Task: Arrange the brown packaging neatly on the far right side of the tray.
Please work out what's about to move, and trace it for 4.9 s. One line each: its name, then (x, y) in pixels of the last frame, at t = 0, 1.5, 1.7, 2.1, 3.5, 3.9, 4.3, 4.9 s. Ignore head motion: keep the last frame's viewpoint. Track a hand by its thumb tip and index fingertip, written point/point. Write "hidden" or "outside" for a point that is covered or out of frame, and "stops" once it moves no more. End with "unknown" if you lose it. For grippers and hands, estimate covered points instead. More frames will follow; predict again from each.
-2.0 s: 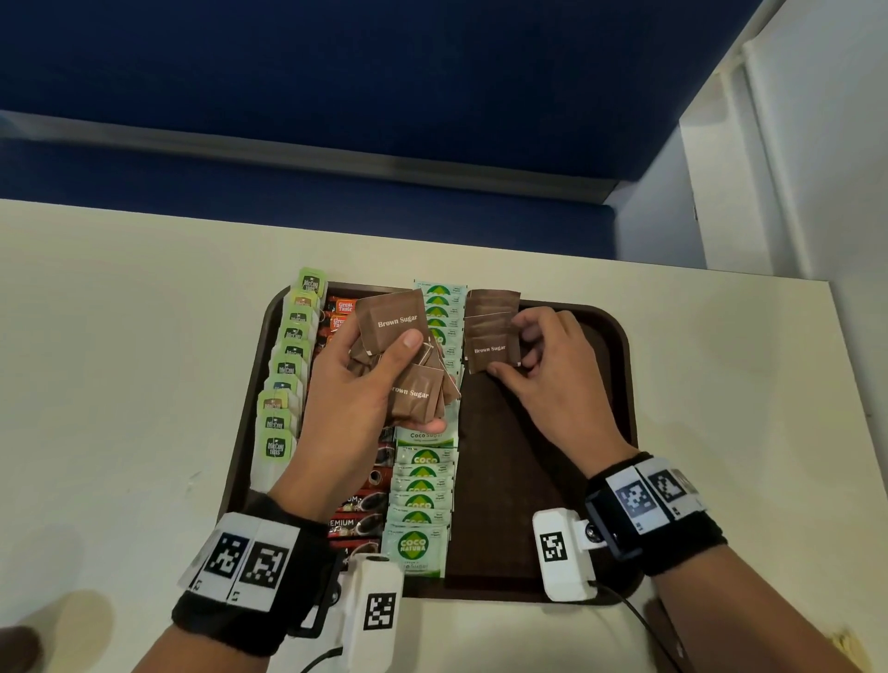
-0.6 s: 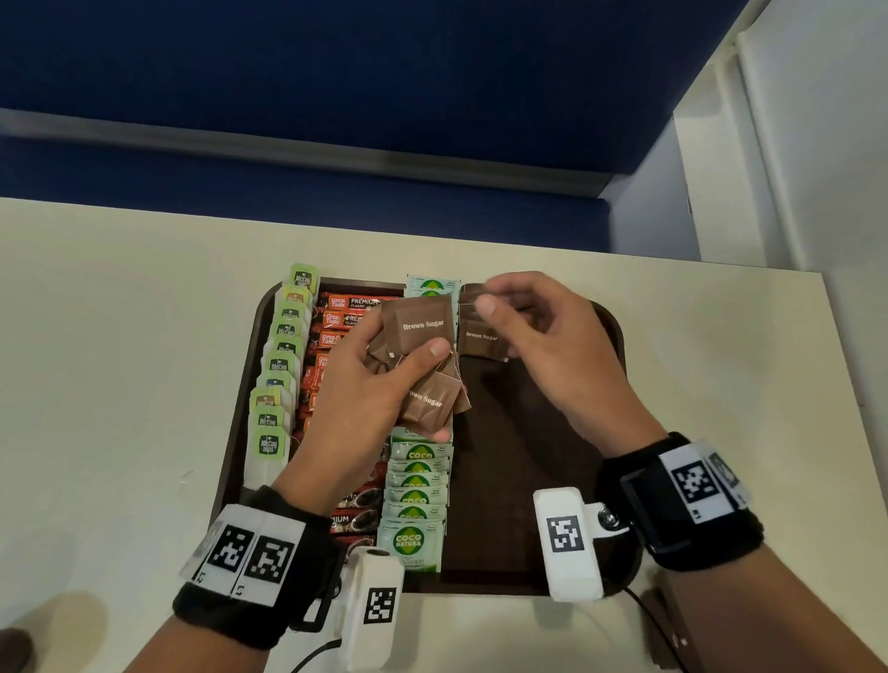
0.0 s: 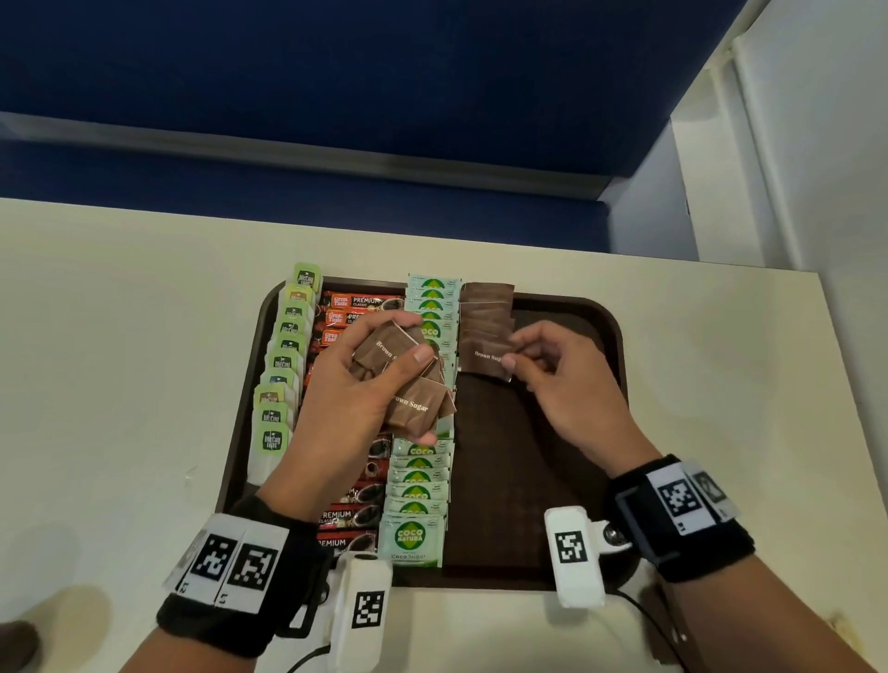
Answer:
bunch of brown sugar packets: (402, 377) (420, 374) (428, 374) (419, 365) (389, 366) (429, 370) (442, 385) (402, 372)
brown sugar packet: (413, 405) (435, 401) (446, 402) (470, 375) (483, 364) hidden hidden hidden
brown sugar packet: hidden hidden hidden (412, 353) (378, 348) (429, 353) (478, 380) (488, 377)
left hand: (425, 357)/(419, 327) (445, 352)/(436, 323) (452, 350)/(446, 324) (449, 376)/(434, 322) (412, 360)/(394, 314) (455, 356)/(442, 318) (464, 386)/(455, 326) (425, 375)/(410, 319)
right hand: (505, 357)/(506, 346) (458, 378)/(472, 351) (463, 387)/(475, 356) (492, 375)/(486, 364) (498, 356)/(523, 328) (452, 380)/(475, 342) (483, 357)/(481, 347) (485, 362)/(487, 361)

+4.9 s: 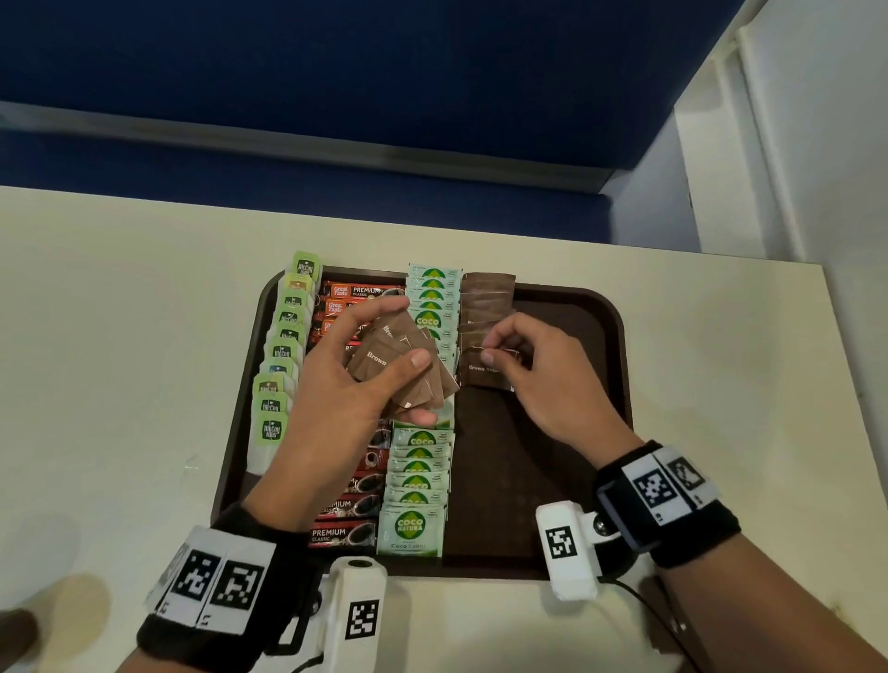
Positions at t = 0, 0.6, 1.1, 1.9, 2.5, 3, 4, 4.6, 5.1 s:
bunch of brown sugar packets: (402, 361) (399, 360) (415, 365) (425, 368) (393, 362) (390, 360) (427, 360) (395, 347) (393, 349)
brown sugar packet: (384, 361) (381, 359) (400, 364) (511, 344) (483, 381) (483, 384) hidden hidden hidden
brown sugar packet: hidden hidden hidden (411, 368) (378, 365) (376, 361) (487, 369) (489, 406) (487, 395)
left hand: (426, 364)/(411, 307) (421, 361)/(409, 308) (439, 364)/(424, 312) (444, 383)/(432, 319) (413, 373)/(397, 311) (411, 368)/(397, 309) (457, 386)/(433, 319) (409, 362)/(386, 306) (406, 366)/(384, 308)
right hand: (486, 353)/(488, 352) (483, 347)/(485, 341) (476, 340)/(483, 328) (519, 333)/(522, 319) (477, 383)/(488, 360) (467, 404)/(486, 356) (476, 363)/(487, 335) (489, 408)/(474, 375) (493, 403)/(487, 350)

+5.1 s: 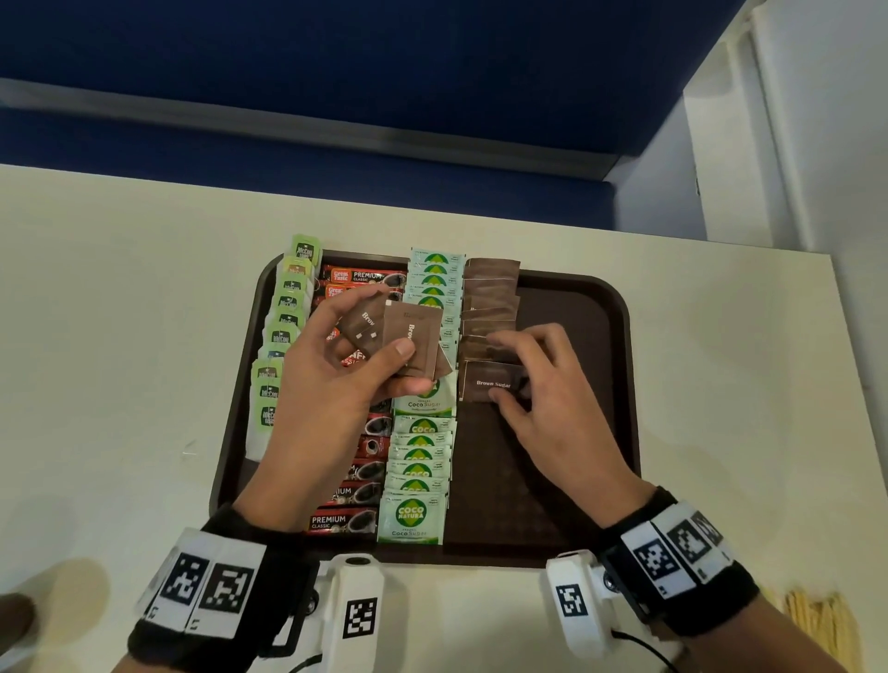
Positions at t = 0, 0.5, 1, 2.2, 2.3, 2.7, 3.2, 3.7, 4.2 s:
bunch of brown sugar packets: (395, 334) (392, 336) (430, 354) (388, 328) (388, 328) (385, 333) (404, 420) (403, 427) (396, 422)
brown sugar packet: (412, 339) (411, 339) (457, 358) (487, 402) (486, 402) (493, 402) (489, 402) (498, 396) (490, 405)
left hand: (409, 352)/(386, 292) (408, 351)/(384, 292) (449, 367)/(427, 305) (396, 336)/(376, 285) (395, 336)/(375, 285) (394, 342)/(375, 290) (406, 426)/(426, 374) (404, 430)/(427, 383) (398, 421)/(416, 373)
right hand: (496, 392)/(491, 337) (496, 396)/(495, 338) (487, 349)/(491, 335) (503, 396)/(488, 381) (502, 397)/(488, 379) (509, 397)/(499, 378) (508, 399)/(500, 393) (517, 393)/(511, 385) (506, 401)/(498, 391)

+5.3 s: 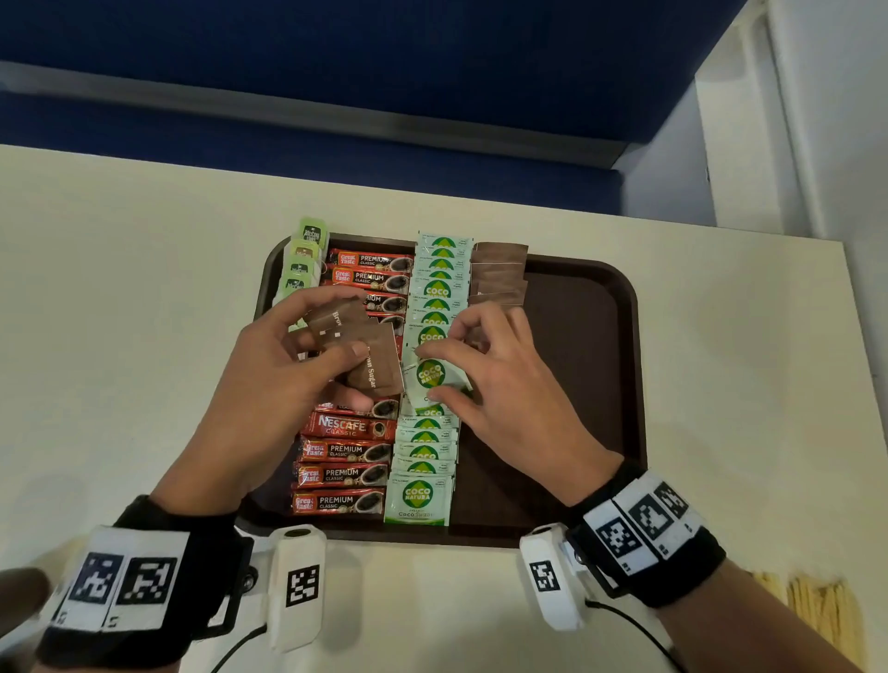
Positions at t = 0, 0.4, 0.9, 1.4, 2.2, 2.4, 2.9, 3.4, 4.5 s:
bunch of brown sugar packets: (358, 347) (354, 351) (355, 351) (383, 337) (428, 346) (395, 336) (385, 333) (425, 347) (406, 341)
brown sugar packet: hidden hidden hidden (405, 351) (533, 347) (496, 410) (489, 407) (494, 404) hidden
brown sugar packet: hidden hidden hidden hidden hidden hidden hidden (439, 361) (494, 419)
left hand: (361, 352)/(363, 297) (357, 357)/(356, 300) (359, 358)/(357, 300) (395, 337)/(383, 282) (444, 357)/(435, 298) (413, 345)/(397, 285) (403, 344)/(384, 283) (442, 356)/(423, 299) (411, 342)/(413, 316)
right hand: (436, 393)/(428, 351) (431, 383)/(441, 347) (425, 378)/(440, 350) (497, 316)/(499, 310) (541, 346)/(535, 331) (495, 418)/(489, 382) (484, 406)/(470, 358) (500, 358)/(503, 341) (501, 411)/(495, 399)

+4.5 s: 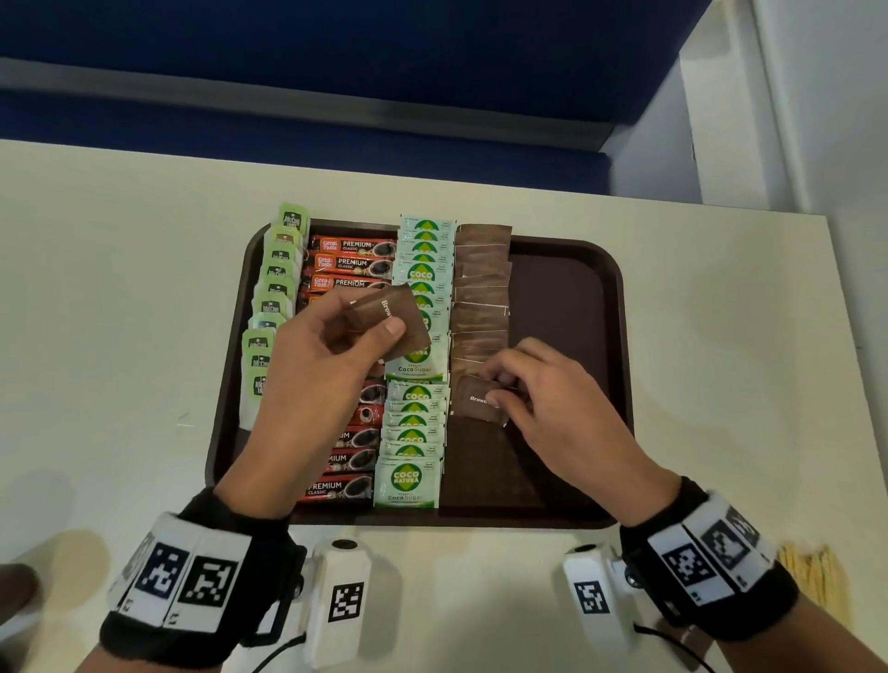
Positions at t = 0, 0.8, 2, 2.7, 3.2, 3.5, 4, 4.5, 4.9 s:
brown sugar packet: hidden (442, 339) (475, 411) stops
small bunch of brown sugar packets: hidden hidden (698, 533) (742, 582) (720, 599) (718, 589) (707, 594) (745, 544) (558, 391)
left hand: (394, 323)/(395, 297) (419, 338)/(424, 323) (422, 352)/(423, 331) (718, 571)/(734, 559) (699, 602)/(754, 507) (683, 591)/(722, 534) (681, 602)/(726, 561) (741, 578)/(788, 512) (570, 400)/(581, 343)
right hand: (488, 393)/(482, 381) (504, 348)/(499, 341) (475, 399)/(477, 383) (711, 628)/(729, 615) (701, 629)/(745, 607) (715, 599)/(745, 588) (681, 603)/(713, 609) (747, 567)/(742, 556) (601, 414)/(599, 396)

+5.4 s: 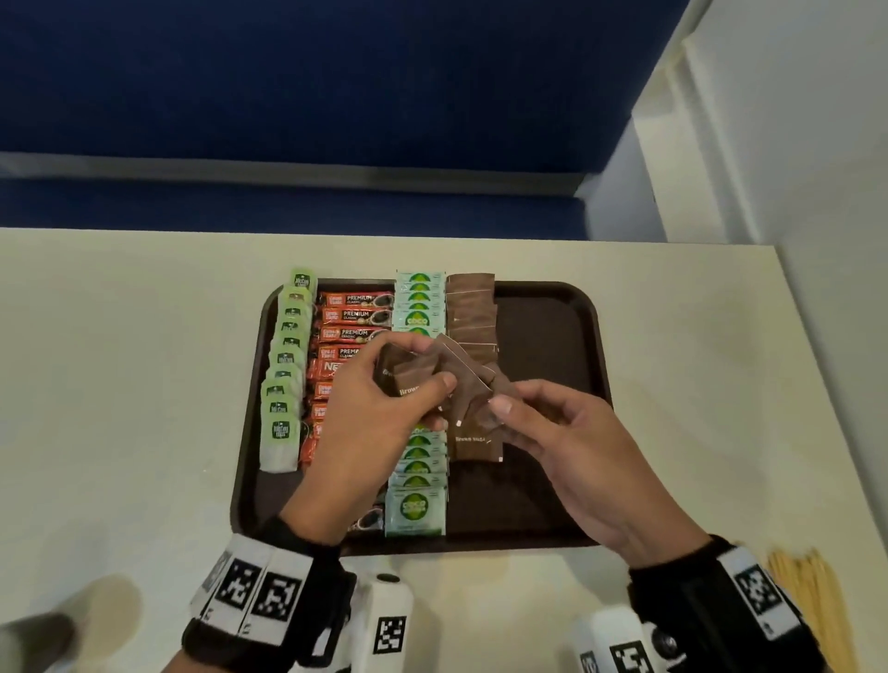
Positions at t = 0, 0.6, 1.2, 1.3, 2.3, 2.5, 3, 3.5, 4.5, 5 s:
small bunch of brown sugar packets: (441, 382) (420, 366) (387, 374) (381, 377) (417, 386) (405, 381) (393, 384) (387, 386) (382, 393) (385, 404)
brown sugar packet: (493, 402) (521, 399) (478, 453) (476, 455) (477, 455) (477, 455) hidden hidden hidden hidden
brown sugar packet: hidden hidden hidden hidden (475, 397) (494, 401) (477, 470) (474, 469) hidden hidden
brown sugar packet: hidden hidden hidden hidden hidden (425, 377) (415, 382) (410, 382) (481, 471) (479, 478)
left hand: (448, 381)/(437, 352) (431, 364)/(413, 340) (394, 372)/(378, 350) (388, 375)/(371, 354) (431, 381)/(421, 361) (406, 378)/(395, 358) (394, 384)/(382, 364) (389, 384)/(378, 367) (390, 387)/(386, 365) (394, 400)/(391, 377)
right hand: (503, 403)/(489, 400) (539, 411)/(530, 398) (495, 457)/(501, 418) (494, 457)/(501, 418) (490, 398)/(488, 378) (511, 410)/(510, 395) (493, 467)/(485, 457) (486, 462)/(487, 438) (492, 469)/(487, 463) (486, 479)/(486, 463)

